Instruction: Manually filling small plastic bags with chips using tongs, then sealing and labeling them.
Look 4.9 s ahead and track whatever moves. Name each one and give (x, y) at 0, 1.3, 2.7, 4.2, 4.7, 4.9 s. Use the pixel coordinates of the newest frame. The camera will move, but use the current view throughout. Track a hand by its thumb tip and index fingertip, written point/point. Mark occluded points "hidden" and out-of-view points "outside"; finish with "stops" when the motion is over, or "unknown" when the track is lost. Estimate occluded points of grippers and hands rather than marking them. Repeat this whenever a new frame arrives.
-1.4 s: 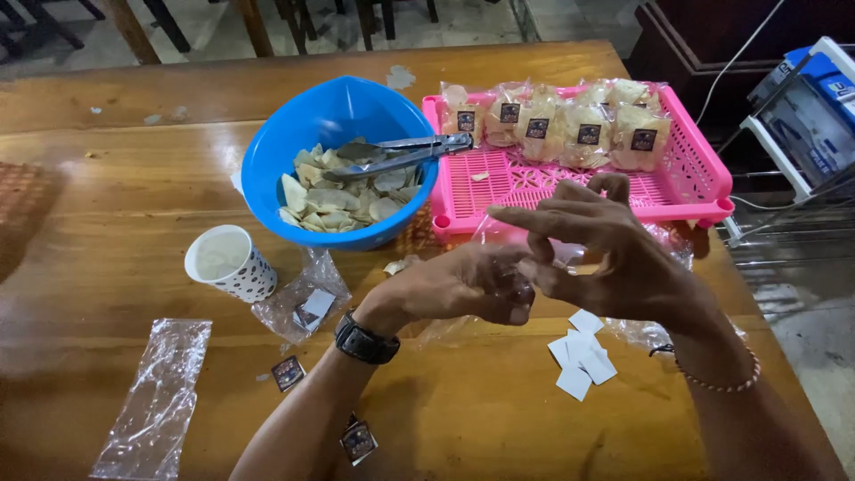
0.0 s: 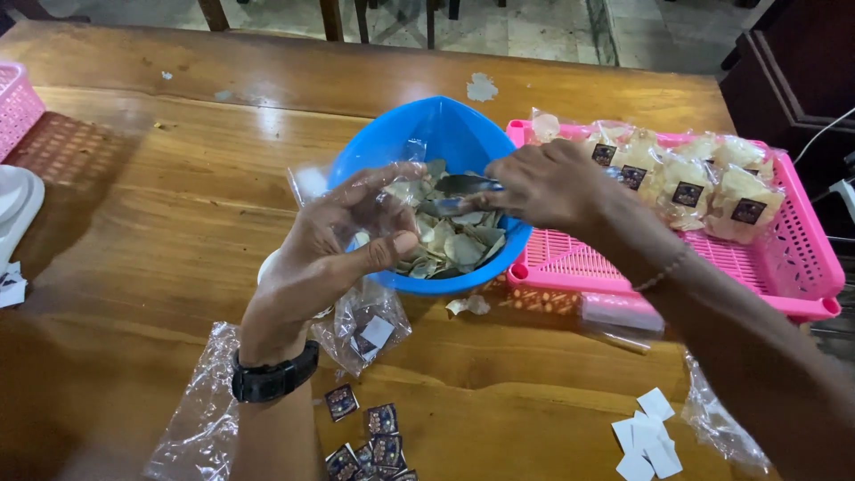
metal tongs: (501, 191) (506, 216) (547, 161) (574, 199) (541, 191) (578, 177)
small clear plastic bag: (394, 194) (410, 196) (431, 203) (426, 193) (432, 197) (432, 200)
left hand: (415, 242)/(421, 173) (438, 246)/(451, 180) (467, 247)/(486, 213) (464, 231)/(477, 188) (471, 236)/(483, 192) (466, 242)/(482, 201)
right hand: (470, 216)/(513, 197) (476, 241)/(476, 212) (559, 189)/(552, 180) (535, 240)/(553, 187) (512, 215)/(512, 182) (522, 199)/(534, 176)

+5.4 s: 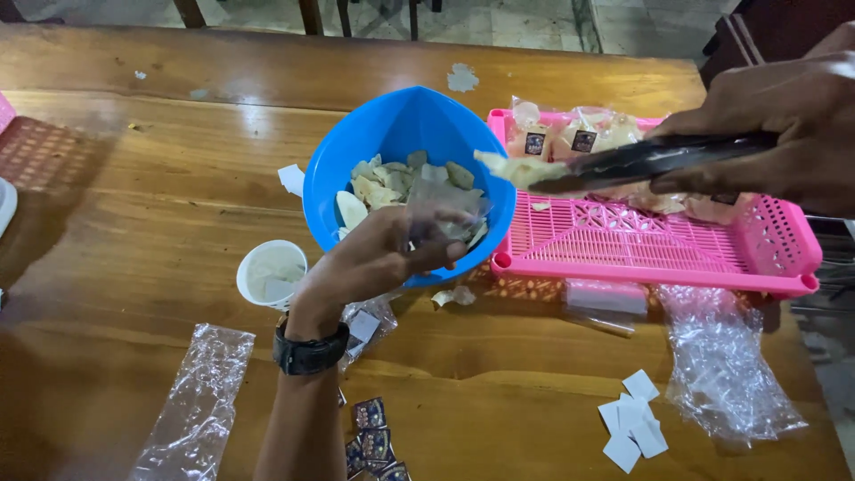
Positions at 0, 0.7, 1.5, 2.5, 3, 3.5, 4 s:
metal tongs: (661, 156) (682, 219) (644, 203) (630, 187) (626, 174) (628, 182) (629, 187)
small clear plastic bag: (441, 216) (449, 246) (443, 245) (454, 264) (459, 278) (474, 290) (456, 291)
clump of pale chips: (518, 170) (518, 250) (503, 240) (473, 251) (472, 251) (506, 271) (507, 269)
left hand: (462, 256)/(481, 226) (471, 284)/(490, 250) (456, 282)/(474, 258) (483, 289)/(464, 296) (461, 226)/(459, 282) (495, 233)/(507, 277) (487, 267)/(497, 210)
right hand: (672, 185)/(646, 123) (682, 253)/(642, 195) (646, 234)/(601, 192) (601, 222)/(566, 197) (594, 206)/(561, 179) (596, 224)/(578, 212) (590, 232)/(577, 212)

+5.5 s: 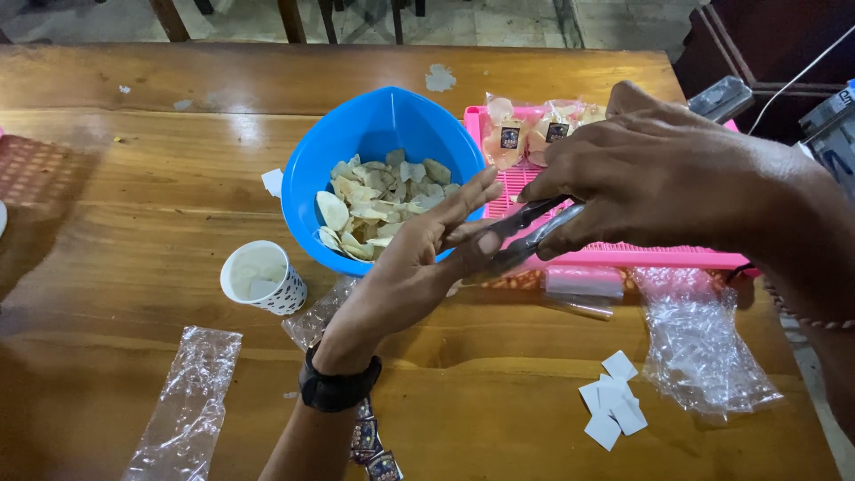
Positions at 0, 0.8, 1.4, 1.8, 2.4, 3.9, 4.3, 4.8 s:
metal tongs: (588, 194) (625, 247) (659, 317) (662, 329) (599, 194) (620, 225) (615, 268) (616, 282)
small clear plastic bag: (481, 267) (505, 298) (533, 346) (515, 333) (505, 318) (483, 310) (487, 304) (491, 320)
clump of pale chips: hidden (481, 312) (503, 358) (496, 349) hidden hidden hidden hidden
few pale chips: hidden hidden hidden hidden hidden (508, 215) (501, 267) (485, 308)
left hand: (496, 239)/(501, 172) (526, 317)/(525, 250) (544, 408)/(515, 282) (533, 387)/(548, 315) (513, 368)/(524, 323) (499, 365)/(513, 320) (503, 362)/(515, 320) (503, 367)/(506, 354)
right hand: (565, 241)/(527, 200) (621, 313)/(565, 248) (654, 365)/(599, 310) (665, 358)/(616, 324) (540, 229)/(536, 171) (637, 261)/(613, 216) (619, 296)/(592, 255) (615, 315)/(588, 269)

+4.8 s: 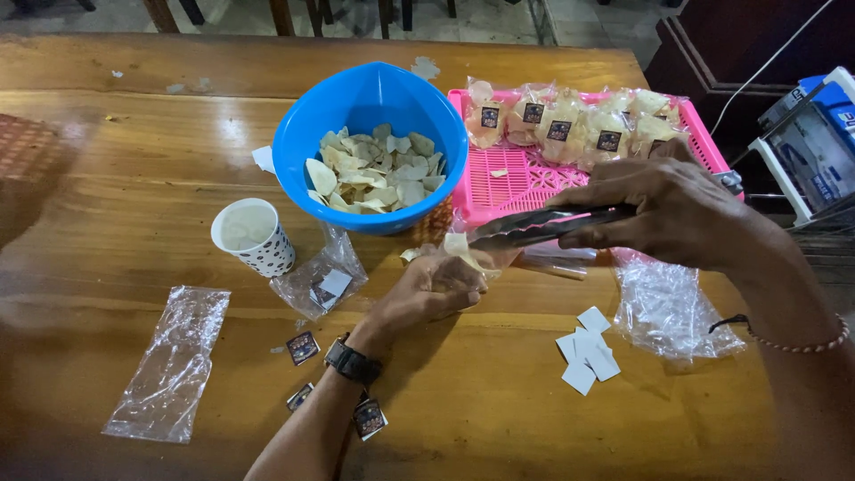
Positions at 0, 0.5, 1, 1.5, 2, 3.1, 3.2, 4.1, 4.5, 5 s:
metal tongs: (581, 218) (545, 169) (489, 167) (498, 162) (466, 145) (439, 152) (437, 148) (632, 150) (667, 202) (674, 231)
small clear plastic bag: (468, 257) (478, 258) (471, 254) (475, 265) (482, 266) (468, 261) (468, 261) (463, 244) (479, 256) (482, 268)
clump of pale chips: hidden hidden (466, 274) (459, 292) (464, 294) hidden hidden hidden hidden hidden
few pale chips: (462, 250) (460, 252) (468, 266) hidden hidden hidden hidden hidden hidden hidden
left hand: (478, 295)/(483, 291) (489, 281)/(488, 267) (485, 298)/(494, 265) (488, 311)/(500, 276) (490, 314)/(490, 296) (468, 291)/(480, 277) (468, 288)/(483, 265) (463, 279)/(471, 259) (463, 286)/(472, 267) (473, 294)/(479, 287)
right hand: (580, 246)/(556, 209) (531, 222)/(552, 232) (499, 217)/(505, 230) (508, 214)/(531, 224) (445, 161)/(471, 158) (425, 180)/(409, 143) (415, 178)/(405, 136) (654, 160)/(644, 116) (675, 232)/(650, 148) (659, 258)/(620, 277)

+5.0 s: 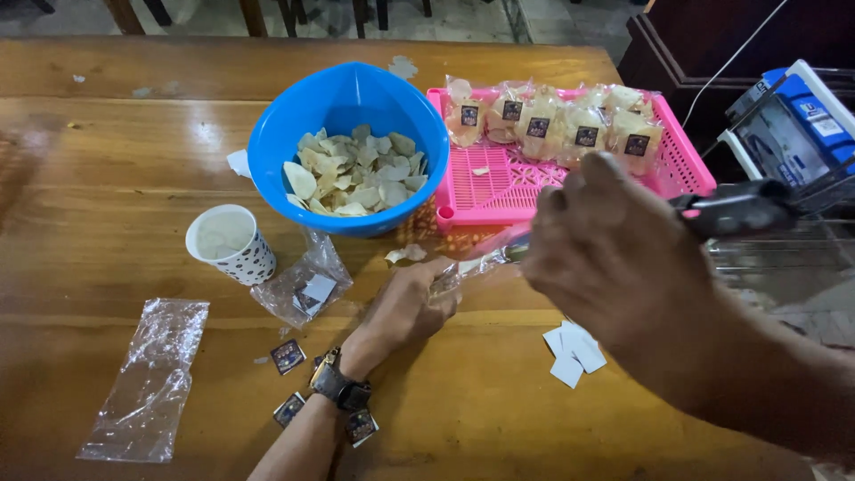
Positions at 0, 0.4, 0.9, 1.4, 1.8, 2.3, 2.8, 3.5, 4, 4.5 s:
metal tongs: (655, 224) (591, 208) (593, 216) (619, 216) (602, 222) (569, 207) (573, 201) (554, 194) (547, 226) (489, 252)
small clear plastic bag: (468, 267) (455, 274) (466, 275) (467, 271) (471, 273) (461, 282) (469, 289) (457, 286) (454, 273) (450, 284)
left hand: (459, 294)/(465, 287) (470, 303)/(462, 294) (463, 304)/(473, 292) (462, 292)/(456, 304) (472, 297)/(482, 281) (471, 316)/(477, 296) (474, 332)/(487, 275) (482, 313)/(455, 322) (460, 310)/(478, 300) (480, 291)/(480, 291)
right hand: (641, 252)/(604, 272) (526, 266)/(476, 241) (517, 241)/(541, 272) (558, 241)/(569, 218) (587, 179)/(566, 229) (530, 271)/(526, 247) (537, 270)/(544, 252) (499, 259)/(529, 261) (536, 261)/(564, 232) (510, 268)/(497, 250)

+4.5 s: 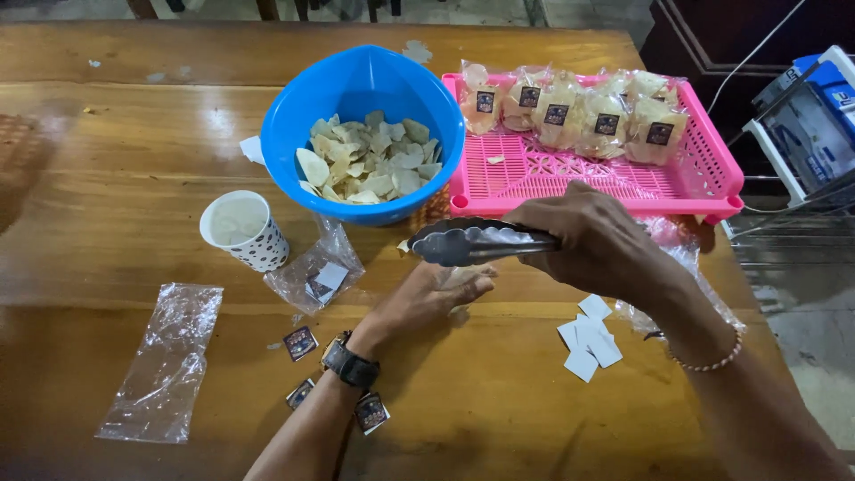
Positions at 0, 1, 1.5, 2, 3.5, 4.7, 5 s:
metal tongs: (501, 242) (537, 249) (531, 233) (514, 240) (547, 231) (596, 239) (602, 245)
small clear plastic bag: (461, 274) (465, 282) (468, 277) (476, 290) (482, 280) (498, 288) (496, 287)
clump of pale chips: (461, 277) (465, 284) (470, 286) (477, 299) (479, 294) (489, 309) (487, 309)
left hand: (491, 282)/(490, 282) (484, 294)/(491, 275) (484, 295)/(489, 276) (492, 276)/(497, 253) (501, 265)/(494, 237) (495, 252)/(504, 255) (494, 255)/(501, 248)
right hand: (522, 258)/(509, 240) (549, 267)/(561, 275) (547, 255)/(559, 255) (537, 243)/(558, 264) (537, 258)/(541, 258) (546, 259)/(544, 257) (541, 258)/(545, 245)

